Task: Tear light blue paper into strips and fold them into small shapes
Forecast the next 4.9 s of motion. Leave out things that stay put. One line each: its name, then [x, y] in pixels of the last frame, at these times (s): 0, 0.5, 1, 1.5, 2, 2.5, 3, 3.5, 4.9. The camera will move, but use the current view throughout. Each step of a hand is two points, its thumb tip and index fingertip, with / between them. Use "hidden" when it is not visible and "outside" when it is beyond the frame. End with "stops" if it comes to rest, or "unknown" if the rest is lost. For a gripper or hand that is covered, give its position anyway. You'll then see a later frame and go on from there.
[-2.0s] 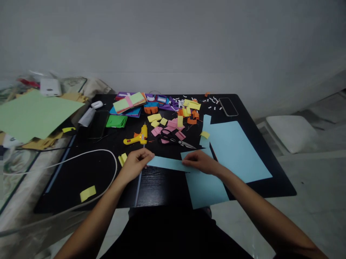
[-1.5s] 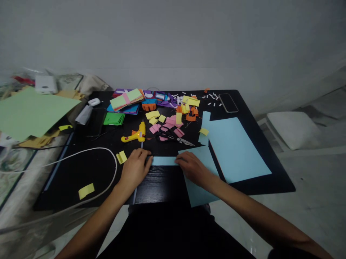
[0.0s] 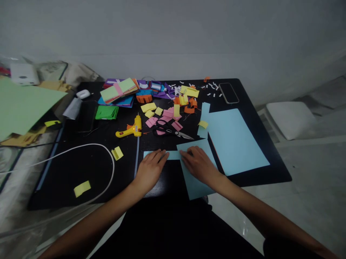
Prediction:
left hand: [159, 161]/[169, 154] [154, 161]/[161, 155] [145, 161]/[151, 154] [146, 160]/[151, 155] [146, 161]/[151, 155] [180, 166]/[183, 156] [158, 163]/[159, 153] [149, 156]/[149, 152] [152, 153]/[153, 156]
right hand: [184, 157]/[180, 152] [192, 157]/[188, 152] [190, 158]/[184, 149] [173, 158]/[169, 151] [191, 156]/[188, 151] [191, 156]/[187, 151] [191, 156]/[188, 151] [176, 154]/[171, 149] [180, 153]/[179, 151]

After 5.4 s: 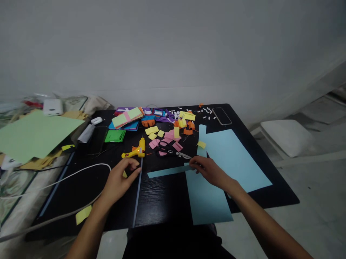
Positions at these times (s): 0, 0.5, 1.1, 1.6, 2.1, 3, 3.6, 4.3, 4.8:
light blue paper strip: [173, 170] [161, 179] [161, 176] [160, 177] [164, 179] [161, 177] [159, 179] [156, 179] [156, 180]
left hand: [140, 168]/[138, 168] [174, 158]/[176, 161] [173, 160]/[169, 155] [173, 161]/[171, 155] [175, 165]/[173, 157] [171, 161]/[173, 158] [174, 162]/[173, 162] [172, 159]/[170, 161] [172, 160]/[170, 161]
right hand: [192, 164]/[189, 168] [174, 161]/[171, 155] [173, 161]/[172, 149] [173, 160]/[172, 150] [173, 160]/[176, 154] [173, 158]/[173, 151] [171, 158]/[172, 156] [172, 161]/[171, 156] [171, 162]/[170, 157]

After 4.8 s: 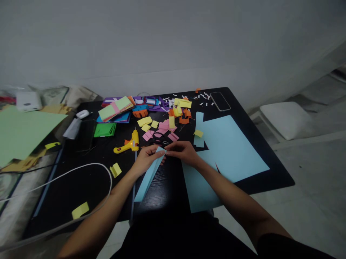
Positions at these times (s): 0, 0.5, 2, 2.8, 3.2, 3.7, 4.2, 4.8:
light blue paper strip: [150, 173] [150, 173] [155, 173] [169, 140] [156, 147] [175, 164] [177, 164] [177, 176]
left hand: [167, 152]/[165, 153] [167, 153]/[164, 155] [167, 152]/[166, 154] [163, 151]/[157, 155] [143, 135]/[141, 141] [165, 149]/[161, 154] [164, 148]/[162, 153] [169, 155]/[164, 161]
right hand: [165, 154]/[165, 149] [165, 155]/[166, 152] [168, 148]/[170, 149] [187, 127]/[187, 131] [175, 166]/[172, 163] [162, 155]/[161, 160] [161, 155]/[164, 159] [165, 150]/[166, 152]

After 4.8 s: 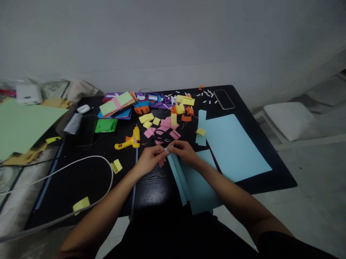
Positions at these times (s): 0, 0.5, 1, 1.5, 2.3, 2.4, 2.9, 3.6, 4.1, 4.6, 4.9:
light blue paper strip: [178, 174] [178, 174] [179, 173] [182, 171] [185, 169] [185, 168] [185, 167] [185, 169] [169, 155] [171, 166] [170, 167]
left hand: [171, 153]/[166, 158] [169, 152]/[166, 155] [166, 151]/[167, 148] [167, 150]/[167, 149] [166, 150]/[166, 150] [166, 150]/[166, 150] [165, 150]/[166, 149] [165, 148]/[164, 150] [144, 145]/[144, 149] [165, 172]/[170, 169] [163, 173]/[167, 171]
right hand: [166, 148]/[167, 150] [168, 148]/[168, 150] [167, 149]/[167, 152] [166, 148]/[167, 151] [167, 149]/[167, 152] [167, 148]/[167, 152] [167, 149]/[168, 153] [165, 151]/[167, 154] [172, 160]/[174, 161] [173, 170]/[170, 164] [176, 168]/[174, 168]

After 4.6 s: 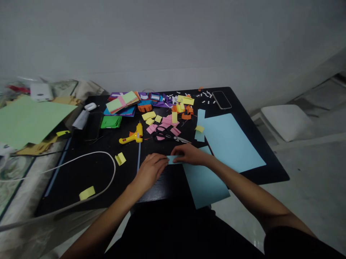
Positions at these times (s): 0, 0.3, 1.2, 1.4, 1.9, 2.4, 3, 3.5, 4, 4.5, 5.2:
left hand: [166, 164]/[171, 162] [164, 166]/[168, 164] [165, 167]/[167, 167] [165, 167]/[168, 165] [165, 168]/[170, 165] [162, 174]/[171, 166] [162, 176]/[170, 163] [172, 176]/[172, 162] [170, 175]/[171, 162] [153, 177]/[149, 164] [151, 171]/[149, 165]
right hand: [173, 163]/[171, 157] [176, 162]/[174, 162] [179, 165]/[178, 171] [179, 164]/[178, 169] [179, 164]/[178, 170] [184, 168]/[178, 169] [185, 169]/[176, 162] [193, 165]/[189, 159] [181, 171]/[174, 164] [171, 176]/[170, 162] [187, 165]/[185, 159]

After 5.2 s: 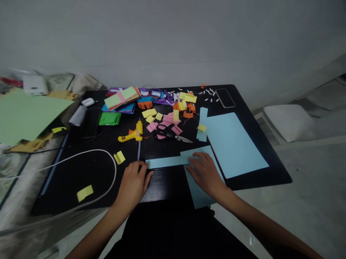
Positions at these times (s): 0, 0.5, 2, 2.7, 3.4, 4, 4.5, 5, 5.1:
light blue paper strip: [172, 161] [169, 159] [153, 174] [152, 182] [149, 186] [149, 187] [152, 184] [157, 177] [155, 179]
left hand: [151, 171]/[148, 165] [144, 156]/[147, 149] [168, 156]/[166, 160] [166, 158]/[166, 164] [167, 158]/[164, 164] [169, 162]/[166, 167] [168, 160]/[166, 165] stops
right hand: [187, 165]/[185, 159] [179, 159]/[174, 162] [166, 154]/[166, 153] [167, 156]/[167, 154] [168, 162]/[167, 158] [168, 165]/[168, 164] [168, 161]/[169, 164] [171, 157]/[172, 160] [173, 156]/[174, 158]

